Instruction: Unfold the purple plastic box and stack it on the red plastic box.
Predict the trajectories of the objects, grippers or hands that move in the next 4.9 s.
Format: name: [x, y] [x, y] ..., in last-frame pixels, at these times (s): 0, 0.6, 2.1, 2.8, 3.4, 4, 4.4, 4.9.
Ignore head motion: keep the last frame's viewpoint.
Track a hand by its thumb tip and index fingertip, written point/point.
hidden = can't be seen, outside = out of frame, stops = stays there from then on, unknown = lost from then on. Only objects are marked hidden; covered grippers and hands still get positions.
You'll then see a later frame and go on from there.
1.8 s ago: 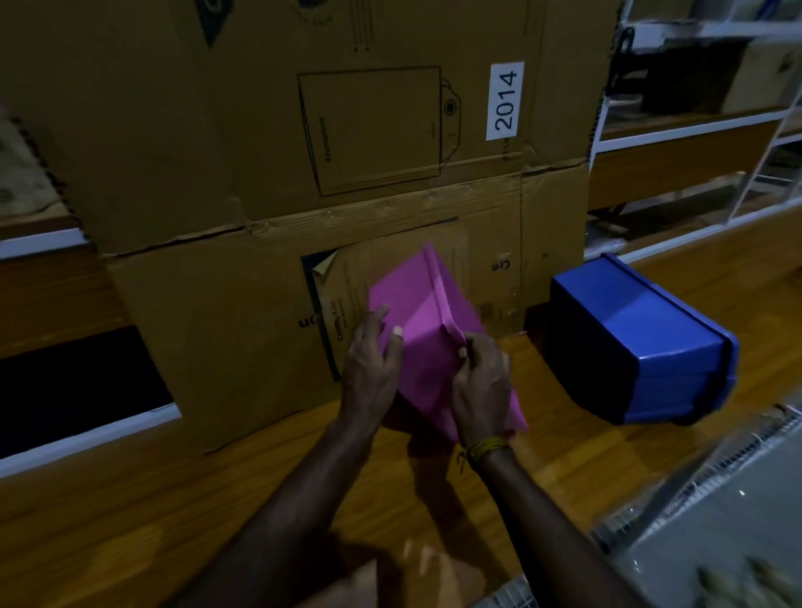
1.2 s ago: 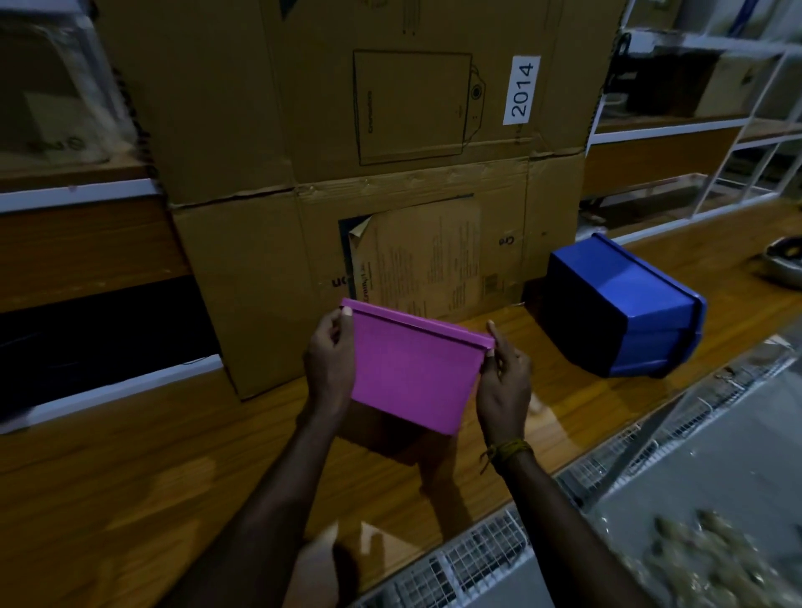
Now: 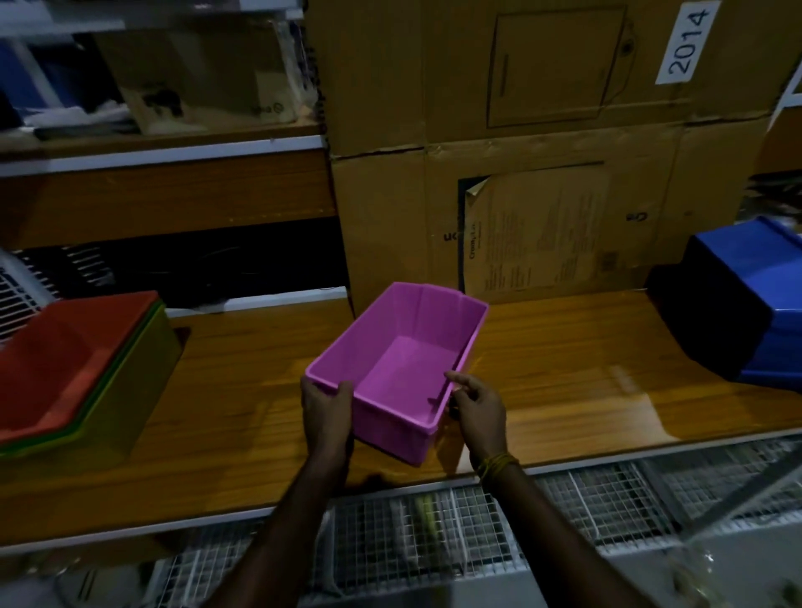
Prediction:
purple plastic box: [401, 366] [347, 357] [283, 378] [265, 387] [218, 383] [218, 392] [233, 392] [255, 385]
left hand: [347, 382]/[322, 368] [333, 422]/[337, 403] [316, 444]/[312, 451] [231, 427]/[230, 407] [115, 338]/[153, 326] [124, 362]/[155, 358] [161, 391]/[167, 382] [208, 406]/[211, 400]
right hand: [457, 392]/[444, 374] [351, 416]/[350, 392] [368, 417]/[367, 405] [348, 388]/[352, 378] [314, 311]/[294, 323] [318, 336]/[298, 347] [327, 377]/[317, 393] [336, 395]/[329, 398]

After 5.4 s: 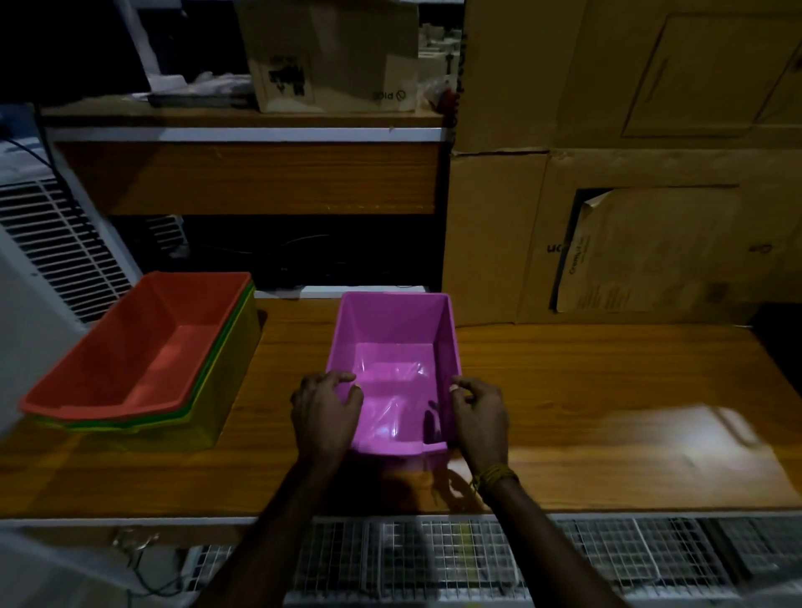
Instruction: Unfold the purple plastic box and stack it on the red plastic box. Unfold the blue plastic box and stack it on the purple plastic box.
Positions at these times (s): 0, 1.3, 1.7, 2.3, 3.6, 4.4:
purple plastic box: [396, 374] [317, 301] [194, 251] [153, 303] [171, 319] [171, 319]
left hand: [354, 388]/[349, 378] [228, 295]/[235, 287] [34, 237]/[46, 232] [10, 293]/[20, 293] [392, 373]/[389, 351] [629, 405]/[620, 374]
right hand: [457, 386]/[451, 378] [337, 299]/[336, 290] [160, 253]/[166, 247] [114, 299]/[122, 294] [439, 380]/[450, 366] [671, 424]/[687, 415]

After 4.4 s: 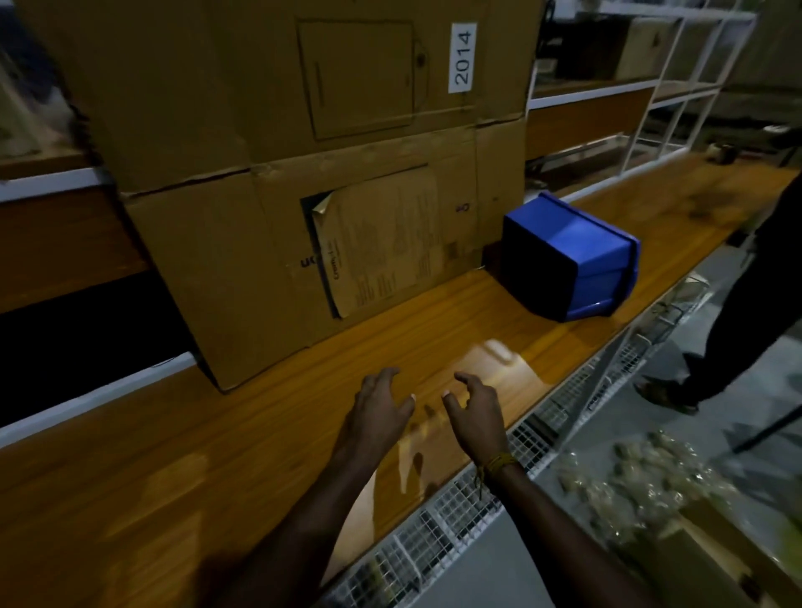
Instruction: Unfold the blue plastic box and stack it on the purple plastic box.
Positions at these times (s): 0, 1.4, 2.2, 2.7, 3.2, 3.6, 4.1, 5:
blue plastic box: [568, 257] [580, 238] [535, 263] [465, 308] [339, 406] [265, 452] [182, 498] [116, 547]
left hand: [411, 391]/[397, 364] [554, 244]/[540, 228] [528, 246]/[520, 228] [451, 303]/[450, 296] [380, 417]/[381, 404] [317, 447]/[322, 447] [157, 509]/[124, 502] outside
right hand: [447, 389]/[456, 372] [588, 227]/[601, 216] [548, 239]/[544, 237] [479, 299]/[475, 294] [408, 395]/[399, 383] [344, 421]/[343, 396] [255, 416]/[244, 407] [229, 432]/[209, 423]

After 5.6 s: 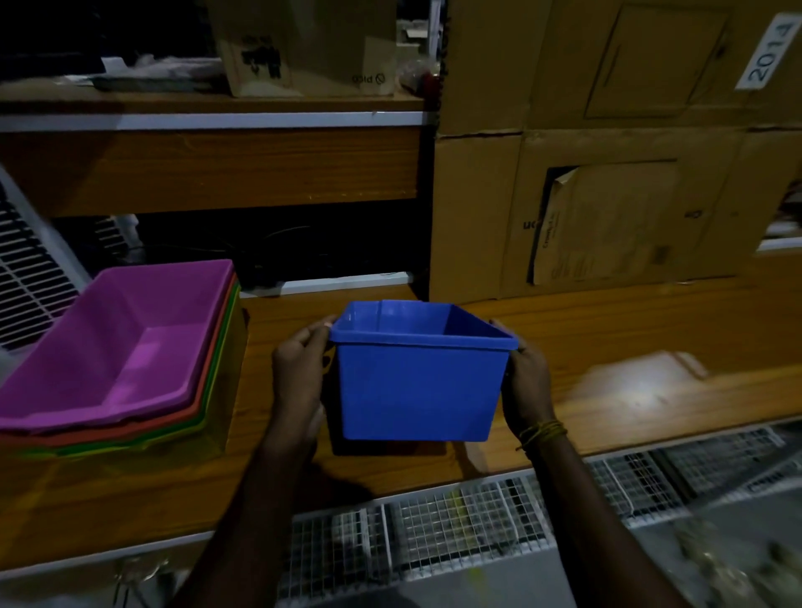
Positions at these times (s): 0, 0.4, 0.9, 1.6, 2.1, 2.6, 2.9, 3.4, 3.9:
blue plastic box: [420, 370] [408, 369] [380, 367] [390, 355] [388, 350] [394, 357] stops
left hand: [329, 324]/[337, 320] [356, 363]/[349, 349] [434, 405]/[433, 396] [322, 389]/[332, 376] [428, 408]/[426, 387] [370, 406]/[379, 396] [344, 402]/[354, 384] [314, 317]/[319, 301] [347, 345]/[334, 320]
right hand: [497, 339]/[491, 323] [484, 375]/[472, 356] [447, 396]/[438, 377] [447, 376]/[450, 370] [460, 375]/[446, 357] [455, 382]/[456, 367] [451, 377]/[449, 366] [477, 295]/[458, 306] [458, 321]/[451, 321]

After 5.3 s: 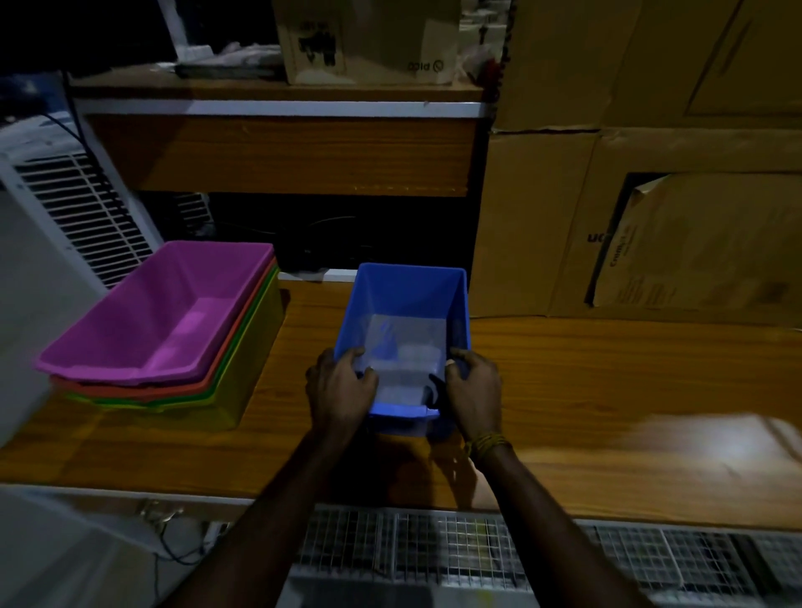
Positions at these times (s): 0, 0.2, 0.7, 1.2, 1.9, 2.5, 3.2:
blue plastic box: [403, 347] [404, 351] [349, 379] [224, 284] [39, 257] [86, 289] [122, 309]
left hand: [368, 369]/[359, 348] [368, 364]/[362, 352] [308, 346]/[311, 350] [150, 237]/[170, 241] outside [11, 263]/[27, 270] [66, 309]/[73, 316]
right hand: [451, 363]/[452, 352] [450, 361]/[452, 350] [407, 358]/[407, 354] [289, 264]/[301, 262] [86, 223]/[103, 227] [130, 276]/[139, 274] [167, 322]/[170, 316]

